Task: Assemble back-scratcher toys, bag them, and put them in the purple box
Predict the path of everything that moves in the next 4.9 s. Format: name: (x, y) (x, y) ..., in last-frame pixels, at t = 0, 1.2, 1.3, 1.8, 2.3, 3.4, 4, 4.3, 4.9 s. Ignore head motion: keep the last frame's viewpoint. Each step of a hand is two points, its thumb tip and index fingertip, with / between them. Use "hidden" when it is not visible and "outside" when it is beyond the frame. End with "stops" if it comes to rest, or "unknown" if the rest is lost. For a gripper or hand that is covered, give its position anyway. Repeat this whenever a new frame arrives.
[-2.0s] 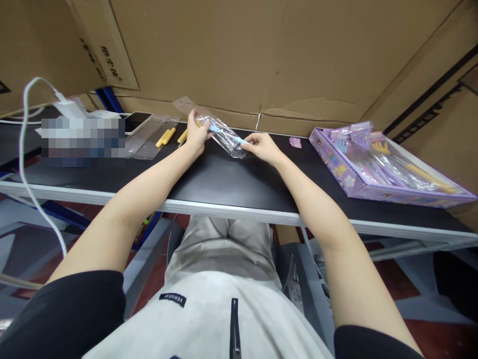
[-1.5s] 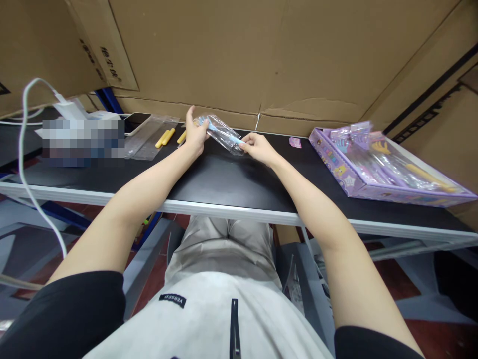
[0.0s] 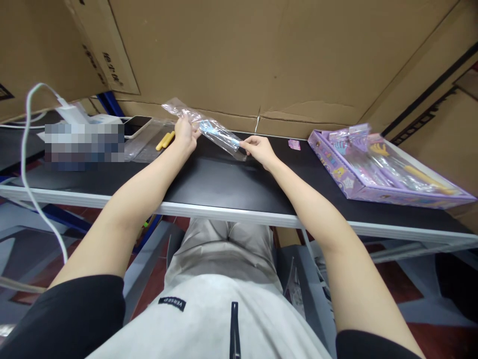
blue back scratcher: (222, 136) (226, 139) (224, 138) (220, 133) (218, 129) (211, 126) (209, 123) (208, 123) (213, 130)
clear plastic bag: (206, 128) (205, 126) (202, 125) (199, 121) (202, 122) (202, 122) (201, 119) (200, 118) (211, 126)
left hand: (186, 110)/(184, 105) (197, 116)/(196, 118) (194, 116)/(193, 117) (195, 112)/(192, 116) (198, 112)/(196, 116) (208, 114)/(205, 116) (212, 117)/(206, 117) (211, 120)/(207, 118) (216, 126)/(214, 123)
right hand: (237, 143)/(243, 148) (240, 139)/(244, 147) (242, 143)/(242, 146) (241, 145)/(242, 144) (243, 139)/(247, 141) (232, 134)/(240, 140) (228, 140)/(242, 146) (232, 142)/(242, 149) (227, 153)/(229, 160)

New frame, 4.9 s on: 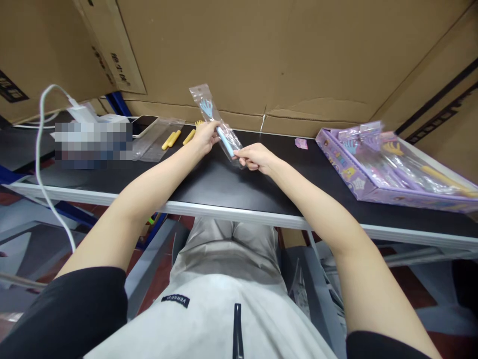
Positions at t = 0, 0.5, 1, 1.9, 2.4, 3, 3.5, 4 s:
blue back scratcher: (218, 130) (231, 149) (226, 150) stops
clear plastic bag: (216, 126) (233, 149) (228, 152) stops
left hand: (221, 125)/(219, 122) (234, 146)/(234, 144) (233, 149)/(230, 137) (222, 151)/(233, 147) (220, 152)/(230, 150) stops
right hand: (232, 153)/(234, 160) (251, 154)/(255, 160) (257, 156)/(259, 160) (256, 158)/(259, 159) (289, 115)/(289, 115) (308, 138)/(312, 135) (304, 146)/(302, 145) (300, 146)/(301, 145)

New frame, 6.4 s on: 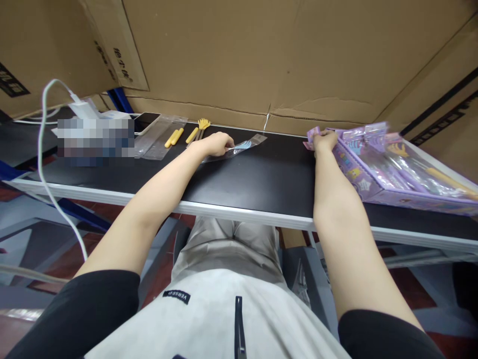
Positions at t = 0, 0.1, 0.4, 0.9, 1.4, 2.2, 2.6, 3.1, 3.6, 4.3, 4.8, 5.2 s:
blue back scratcher: (229, 150) (229, 150) (229, 150) (229, 151) (230, 150) (229, 151) (217, 152) (216, 151) (220, 153) (216, 155) stops
clear plastic bag: (232, 151) (232, 150) (232, 150) (232, 152) (232, 151) (232, 152) (216, 154) (216, 153) (220, 155) (215, 156) stops
small purple label card: (313, 134) (319, 127) (304, 116) (258, 140) (264, 137) (269, 137) (269, 136) (264, 137) (266, 131) (264, 130) stops
left hand: (224, 151)/(233, 150) (224, 151)/(232, 149) (223, 150)/(232, 150) (224, 151)/(233, 150) (224, 151)/(234, 150) (227, 150)/(234, 150) (264, 152)/(264, 139) (263, 149)/(261, 137) (265, 146)/(261, 136) (258, 136)/(257, 136) stops
right hand: (315, 133)/(311, 132) (321, 129)/(317, 129) (306, 116)/(302, 117) (258, 140)/(259, 140) (266, 140)/(263, 134) (266, 138)/(270, 138) (265, 136)/(270, 137) (262, 138)/(267, 136) (262, 135)/(269, 129) (260, 132)/(265, 126) (260, 131)/(260, 132) (263, 134)/(261, 130)

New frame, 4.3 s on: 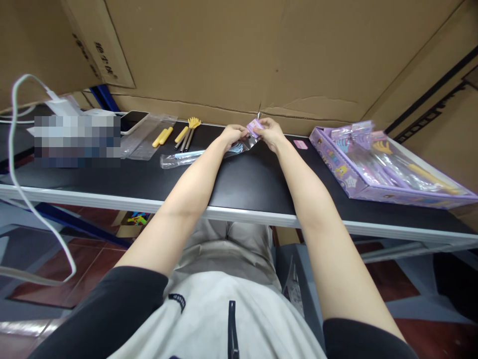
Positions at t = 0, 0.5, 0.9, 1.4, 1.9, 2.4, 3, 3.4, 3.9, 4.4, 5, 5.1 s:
left hand: (248, 134)/(248, 134) (246, 133)/(245, 133) (246, 133)/(248, 135) (245, 134)/(247, 135) (245, 133)/(246, 133) (253, 148)/(249, 135) stops
right hand: (251, 131)/(256, 124) (250, 129)/(250, 130) (254, 132)/(251, 129) (251, 136)/(249, 130) (253, 133)/(253, 133) (255, 133)/(256, 132) (257, 129)/(258, 130) (250, 137)/(257, 134) (249, 138)/(256, 136) (253, 134)/(256, 135) (253, 136)/(251, 135) (252, 135)/(250, 134)

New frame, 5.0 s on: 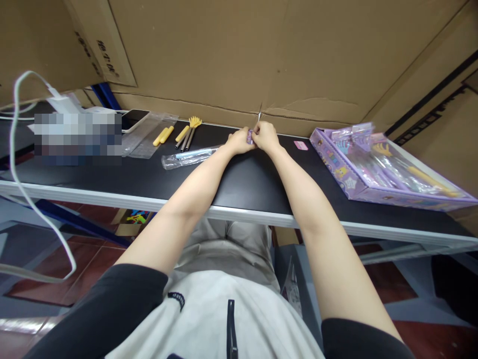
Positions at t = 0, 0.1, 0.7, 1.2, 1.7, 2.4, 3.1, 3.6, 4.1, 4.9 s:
blue back scratcher: (208, 152) (208, 152) (211, 149) (210, 150) (220, 146) (239, 146) (222, 131) (218, 125) (218, 124) (222, 123)
clear plastic bag: (208, 154) (208, 154) (211, 151) (210, 152) (221, 146) (240, 148) (220, 126) (214, 122) (214, 122) (219, 124)
small purple label card: (250, 137) (250, 137) (249, 134) (249, 134) (257, 132) (262, 130) (196, 97) (180, 110) (182, 116) (185, 118)
left hand: (255, 148)/(252, 136) (255, 148)/(251, 136) (252, 145)/(247, 132) (254, 145)/(247, 123) (250, 140)/(247, 128) (246, 144)/(245, 139) (223, 116)/(213, 110) unknown
right hand: (254, 136)/(252, 135) (253, 135)/(251, 134) (248, 128)/(249, 131) (245, 133)/(253, 136) (259, 131)/(262, 132) (257, 130)/(263, 131) (237, 132)/(250, 134) (239, 141)/(247, 139) (239, 131)/(247, 131) (247, 123)/(248, 128)

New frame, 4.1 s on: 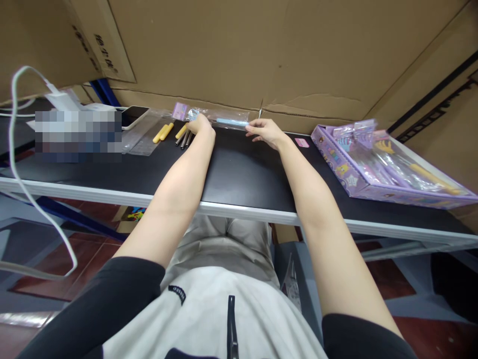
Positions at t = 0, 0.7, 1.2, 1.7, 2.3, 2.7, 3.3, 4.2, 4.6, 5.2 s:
blue back scratcher: (217, 120) (222, 119) (221, 129) (217, 122) (369, 104) (366, 153) (364, 156) (362, 162) stops
clear plastic bag: (214, 118) (219, 120) (216, 125) (214, 120) (367, 93) (365, 145) (364, 148) (364, 154) stops
small purple label card: (181, 112) (184, 114) (186, 108) (195, 103) (362, 61) (364, 126) stops
yellow claw on metal rod: (190, 137) (190, 137) (190, 137) (190, 137) (190, 137) (190, 137) (190, 137) (190, 125) (203, 109) (252, 125)
left hand: (203, 117)/(211, 116) (198, 118)/(197, 114) unknown
right hand: (239, 128)/(247, 128) (247, 119)/(249, 124) (249, 138)/(246, 133) (226, 138)/(228, 123) (372, 126)/(379, 111) (357, 169)/(359, 172) unknown

